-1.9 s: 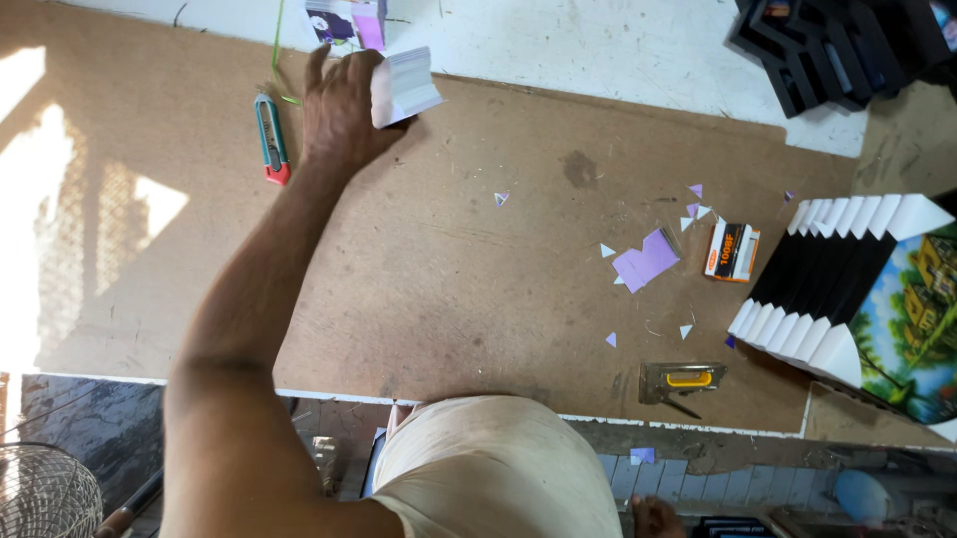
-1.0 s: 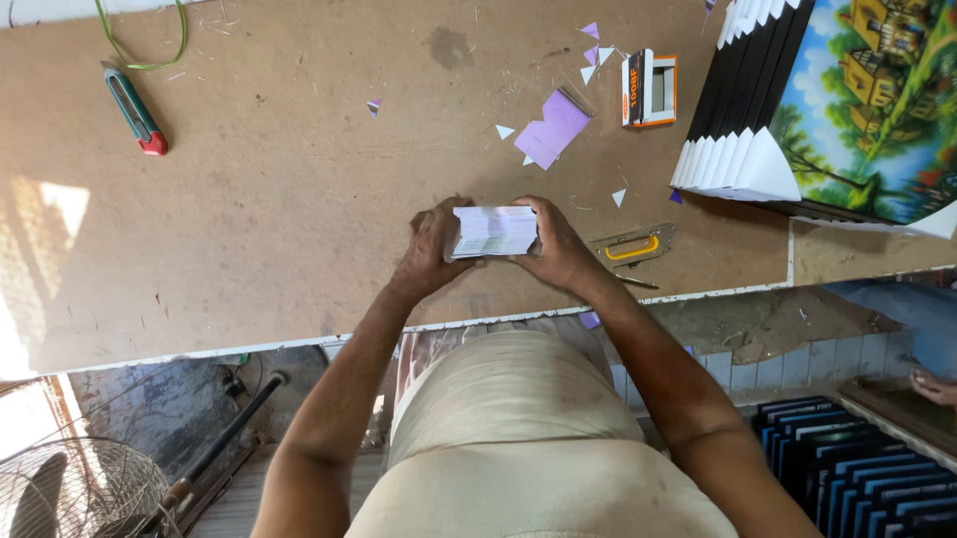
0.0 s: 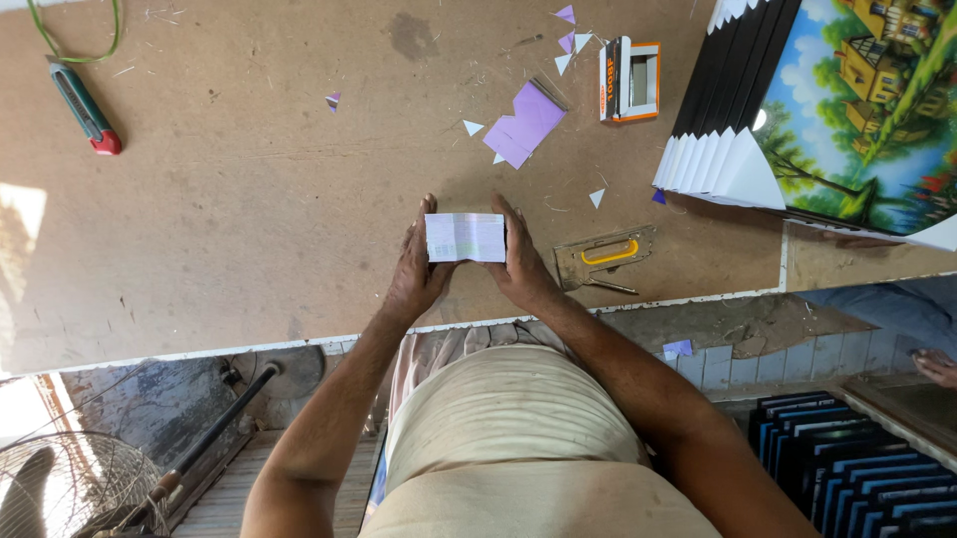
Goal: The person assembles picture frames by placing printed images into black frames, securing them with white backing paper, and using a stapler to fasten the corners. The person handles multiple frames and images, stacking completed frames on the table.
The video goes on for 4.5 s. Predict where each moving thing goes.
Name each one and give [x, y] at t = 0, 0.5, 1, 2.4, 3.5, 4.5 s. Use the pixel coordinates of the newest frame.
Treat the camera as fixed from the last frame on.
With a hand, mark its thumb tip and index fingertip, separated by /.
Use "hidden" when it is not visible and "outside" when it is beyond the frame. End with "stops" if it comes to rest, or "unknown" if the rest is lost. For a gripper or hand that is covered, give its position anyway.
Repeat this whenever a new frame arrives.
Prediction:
stack of purple paper corner blanks: [465, 238] [537, 154] [517, 204] [544, 115] [494, 137] [494, 137]
black frame with beach picture: hidden hidden hidden outside [276, 391] [360, 348]
white paper corner protector: hidden hidden hidden hidden [397, 307] [442, 346]
left hand: [461, 258]/[422, 205] [515, 291]/[483, 206] [499, 225]/[486, 186] outside [368, 374]/[302, 321] [416, 383]/[410, 325]
right hand: [478, 258]/[502, 200] [527, 193]/[582, 142] [543, 214]/[529, 168] [521, 179]/[544, 163] [465, 306]/[485, 272] [436, 303]/[433, 316]

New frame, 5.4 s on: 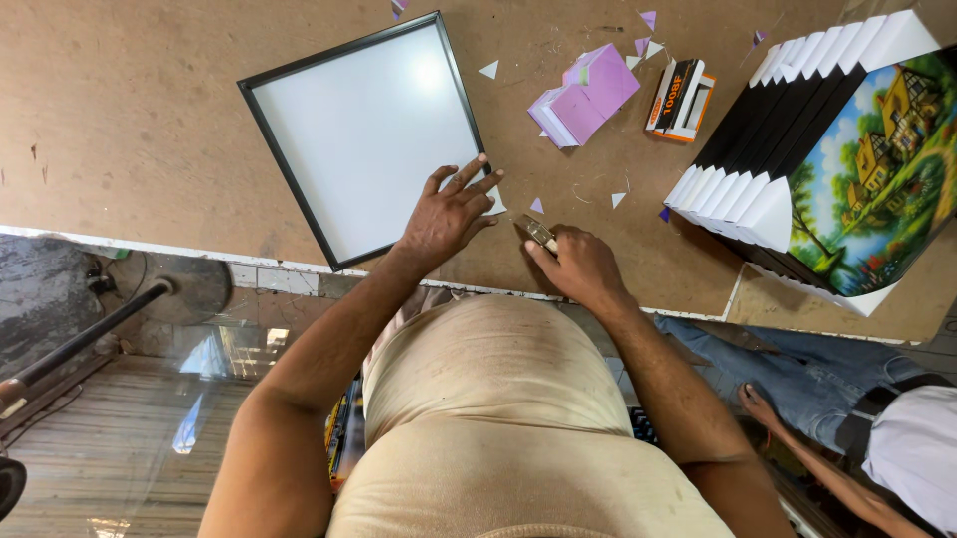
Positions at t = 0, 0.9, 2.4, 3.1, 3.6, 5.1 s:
black frame with beach picture: [369, 140] [352, 135] [337, 217] [374, 233] [358, 122] [347, 164]
metal staple gun with yellow handle: [544, 238] [548, 237] [548, 237] [548, 237] [576, 230] [542, 237]
white paper corner protector: [493, 202] [471, 197] hidden hidden [450, 9] [409, 62]
white paper corner protector: hidden hidden [444, 189] [466, 258] [470, 195] [448, 229]
left hand: [493, 224]/[485, 207] [343, 279]/[321, 251] [418, 208]/[371, 124] [446, 288]/[462, 213] [468, 219]/[460, 202] [301, 267]/[306, 252]
right hand: [529, 246]/[554, 247] [537, 179]/[579, 153] [486, 218]/[504, 193] [453, 211]/[447, 240] [554, 260]/[577, 223] [568, 117]/[608, 86]

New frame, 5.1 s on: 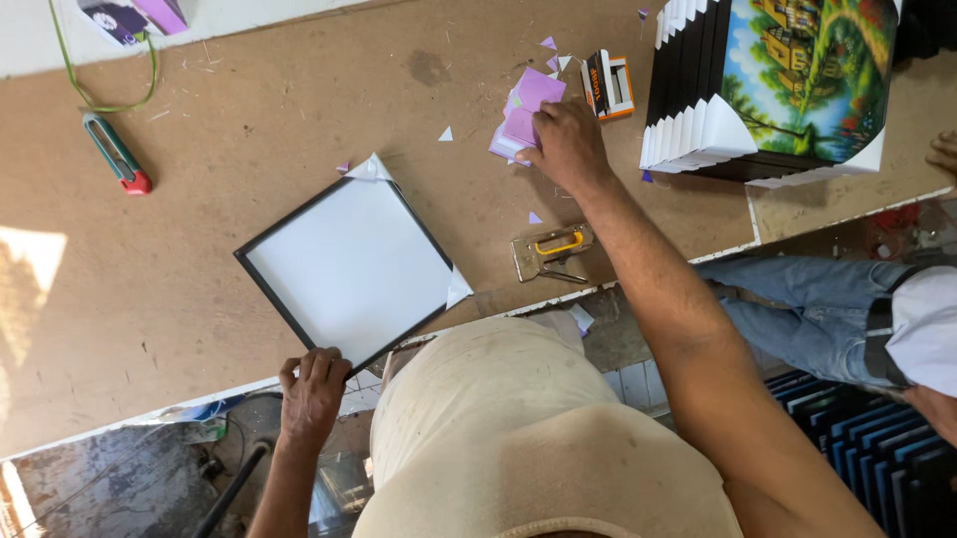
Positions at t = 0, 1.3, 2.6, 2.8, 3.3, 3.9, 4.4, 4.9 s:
black frame with beach picture: [353, 269] [366, 334] [357, 280] [368, 240] [368, 235] [366, 226] [349, 259] [413, 282]
metal staple gun with yellow handle: [552, 250] [552, 250] [537, 249] [550, 247] [538, 263] [509, 259] [573, 252] [573, 252]
white paper corner protector: [371, 167] hidden [218, 338] [266, 203] [259, 221] [257, 207] [244, 243] [252, 272]
white paper corner protector: [458, 287] hidden [510, 199] [409, 123] [389, 131] [390, 119] [376, 154] hidden
white paper corner protector: hidden [434, 271] [442, 248] [480, 247] [481, 250] [479, 242] [461, 278] [548, 233]
left hand: [346, 371]/[345, 356] [432, 307]/[377, 243] [436, 284]/[424, 245] [481, 272]/[473, 251] [488, 273]/[474, 260] [487, 272]/[476, 254] [346, 371]/[343, 356] [353, 305]/[335, 284]
right hand: [516, 152]/[538, 113] [483, 276]/[497, 257] [546, 227]/[560, 204] [550, 280]/[564, 241] [517, 283]/[550, 271] [487, 280]/[520, 268] [528, 159]/[558, 117] [538, 122]/[549, 124]

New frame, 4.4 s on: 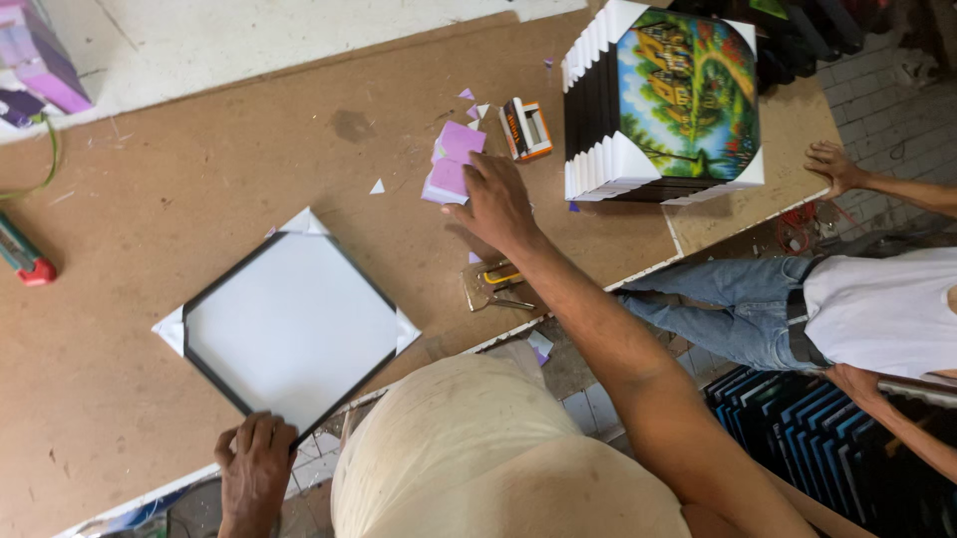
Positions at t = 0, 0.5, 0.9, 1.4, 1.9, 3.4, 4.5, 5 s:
black frame with beach picture: [287, 329] [339, 341] [342, 359] [325, 382] [357, 364] [258, 282] [284, 290] [602, 153]
metal staple gun with yellow handle: [498, 282] [498, 282] [498, 282] [498, 282] [498, 282] [446, 308] [440, 310] [400, 339]
white paper corner protector: [170, 329] [172, 357] [175, 407] [153, 428] [184, 406] [247, 400] hidden [690, 251]
white paper corner protector: [305, 223] hidden hidden hidden hidden [132, 267] [327, 276] [700, 74]
white paper corner protector: [405, 330] [464, 275] [494, 343] hidden hidden [289, 180] [324, 201] [544, 37]
white paper corner protector: hidden hidden [446, 165] [392, 314] [370, 329] [387, 299] hidden [539, 250]
left hand: [294, 446]/[290, 431] [279, 374]/[256, 355] [385, 341]/[366, 294] [379, 340]/[329, 295] [344, 346]/[319, 334] [389, 322]/[379, 313] [252, 386]/[236, 376] [497, 150]/[501, 163]
right hand: [448, 210]/[468, 170] [455, 176]/[464, 176] [482, 180]/[482, 177] [437, 322]/[442, 307] [401, 360]/[402, 302] [433, 330]/[454, 320] [460, 284]/[472, 273] [723, 204]/[683, 193]

